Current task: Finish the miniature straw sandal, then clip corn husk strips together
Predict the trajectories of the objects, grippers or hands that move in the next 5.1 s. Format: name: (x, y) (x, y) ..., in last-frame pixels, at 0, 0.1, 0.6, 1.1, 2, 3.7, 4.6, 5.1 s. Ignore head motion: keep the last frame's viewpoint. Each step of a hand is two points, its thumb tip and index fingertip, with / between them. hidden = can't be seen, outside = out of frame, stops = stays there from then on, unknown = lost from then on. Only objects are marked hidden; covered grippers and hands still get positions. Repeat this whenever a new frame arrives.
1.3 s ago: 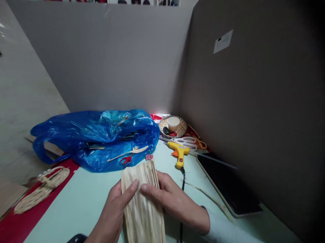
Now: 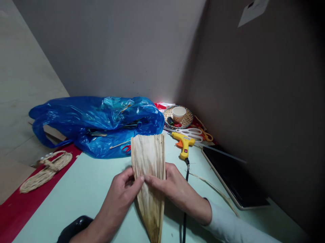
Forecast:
dried corn husk: (150, 181) (150, 181) (151, 183) (152, 183) (151, 165) (140, 188) (140, 191) (138, 193)
left hand: (148, 173)/(149, 170) (147, 173)/(150, 169) (149, 176)/(153, 171) (147, 174)/(154, 169) (149, 175)/(153, 174) (150, 177)/(150, 172) (151, 183)/(152, 178) unknown
right hand: (141, 177)/(135, 169) (143, 178)/(136, 170) (142, 180)/(137, 177) (149, 177)/(144, 178) (151, 159)/(152, 175) (138, 180)/(140, 182) (136, 187)/(136, 180) (137, 192)/(135, 184)

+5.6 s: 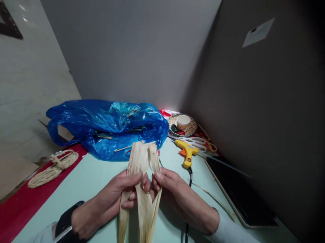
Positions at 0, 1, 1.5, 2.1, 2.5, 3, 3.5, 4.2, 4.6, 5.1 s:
dried corn husk: (142, 189) (142, 179) (137, 183) (134, 192) (137, 206) (111, 183) (138, 213) (152, 201) (156, 197) (153, 197)
right hand: (153, 173)/(152, 187) (156, 179)/(163, 197) (159, 189)/(164, 204) (157, 177)/(160, 195) (147, 194)/(151, 204) (147, 205)/(149, 215) (139, 209)/(141, 193) (155, 188)/(156, 189) (157, 187)/(156, 186) (155, 185)/(153, 186)

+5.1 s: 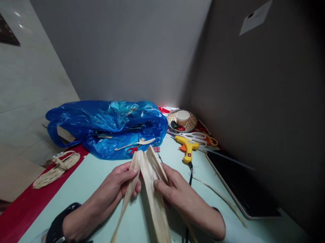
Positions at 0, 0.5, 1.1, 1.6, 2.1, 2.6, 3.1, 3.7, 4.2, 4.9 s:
dried corn husk: (152, 192) (138, 194) (140, 215) (133, 205) (135, 200) (129, 175) (128, 173) (128, 174) (124, 186) (128, 179)
pink binder clip: (157, 149) (157, 149) (157, 149) (157, 149) (157, 149) (153, 148) (155, 147) (159, 148) (159, 157) (142, 161)
left hand: (142, 166)/(143, 172) (148, 168)/(150, 172) (159, 195)/(163, 206) (154, 179)/(147, 198) (158, 178)/(150, 192) (150, 151)/(146, 160) (151, 150)/(147, 159) (151, 150)/(150, 159) (153, 155)/(155, 159) (161, 189)/(155, 193)
right hand: (154, 181)/(153, 182) (140, 186)/(139, 188) (150, 175)/(150, 185) (151, 178)/(148, 184) (156, 168)/(156, 176) (153, 147)/(155, 146) (153, 141)/(155, 142) (158, 147)/(157, 144) (160, 159)/(161, 157) (150, 155)/(149, 151)

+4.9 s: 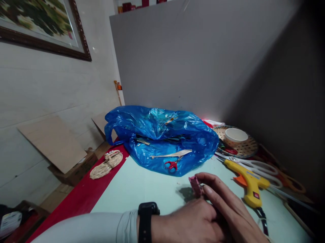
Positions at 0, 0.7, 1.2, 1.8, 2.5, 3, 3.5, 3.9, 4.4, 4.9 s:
dried corn husk: (177, 203) (189, 197) (192, 200) (196, 202) (208, 214) (213, 215) (209, 212) (216, 215) (209, 211) (204, 210)
pink binder clip: (196, 186) (225, 175) (224, 179) (221, 178) hidden hidden hidden hidden hidden hidden
left hand: (227, 238)/outside (213, 176)/(209, 189) (214, 178)/(206, 194) (217, 176)/(217, 188) (219, 182)/(224, 189) (216, 185)/(219, 189) (219, 189)/(213, 189) (212, 177)/(215, 181) (223, 193)/(209, 176) (218, 188)/(202, 174)
right hand: (209, 183)/(200, 174) (233, 173)/(220, 167) (229, 174)/(221, 171) (223, 173)/(218, 178) (222, 190)/(213, 183) (226, 178)/(227, 183) (230, 185)/(220, 182) (223, 183)/(216, 174) (224, 183)/(227, 188) (218, 183)/(222, 177)

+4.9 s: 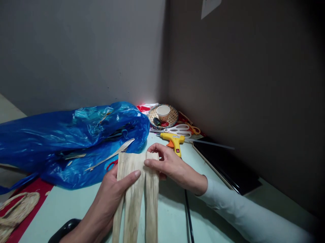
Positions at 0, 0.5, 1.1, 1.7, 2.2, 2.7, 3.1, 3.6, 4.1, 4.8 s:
dried corn husk: (136, 196) (125, 202) (135, 208) (128, 202) (124, 206) (125, 200) (121, 206) (122, 209) (118, 227) (123, 215)
pink binder clip: hidden (154, 160) (154, 160) (154, 160) (149, 159) (140, 170) (141, 161) (144, 160) (142, 169) (139, 167)
left hand: (144, 168)/(139, 160) (144, 170)/(142, 174) (146, 173)/(152, 182) (145, 171)/(141, 181) (143, 167)/(140, 177) (140, 164)/(139, 174) (138, 163)/(137, 177) (140, 166)/(141, 176) (145, 173)/(142, 187) (146, 169)/(141, 181)
right hand: (142, 164)/(149, 155) (150, 154)/(150, 148) (141, 170)/(144, 173) (154, 149)/(150, 150) (154, 158)/(156, 160) (139, 173)/(141, 166) (142, 163)/(147, 159) (145, 154)/(151, 159) (141, 162)/(147, 164) (144, 155)/(144, 159)

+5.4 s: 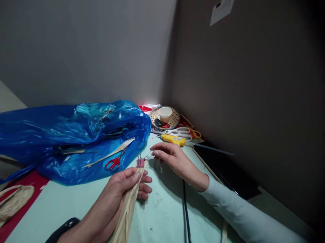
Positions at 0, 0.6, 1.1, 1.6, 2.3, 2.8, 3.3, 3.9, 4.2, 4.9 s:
dried corn husk: (129, 206) (134, 200) (145, 211) (136, 214) (134, 226) outside outside stops
pink binder clip: (141, 163) (126, 151) (119, 162) (105, 180) (104, 176) (126, 203) (136, 200) (139, 201) (137, 198) (134, 196)
left hand: (146, 171)/(148, 174) (135, 160)/(139, 154) (137, 186)/(137, 163) (120, 200)/(122, 199) (119, 189)/(116, 198) (136, 210)/(137, 200) (141, 201)/(139, 223) (137, 198)/(135, 221) (139, 198)/(137, 218) (139, 200)/(137, 217)
right hand: (153, 151)/(151, 154) (139, 168)/(137, 168) (129, 199)/(134, 184) (129, 209)/(131, 201) (125, 209)/(131, 209) (127, 191)/(123, 190) (130, 186)/(132, 198) (134, 186)/(138, 191) (133, 183)/(136, 187) (131, 183)/(131, 186)

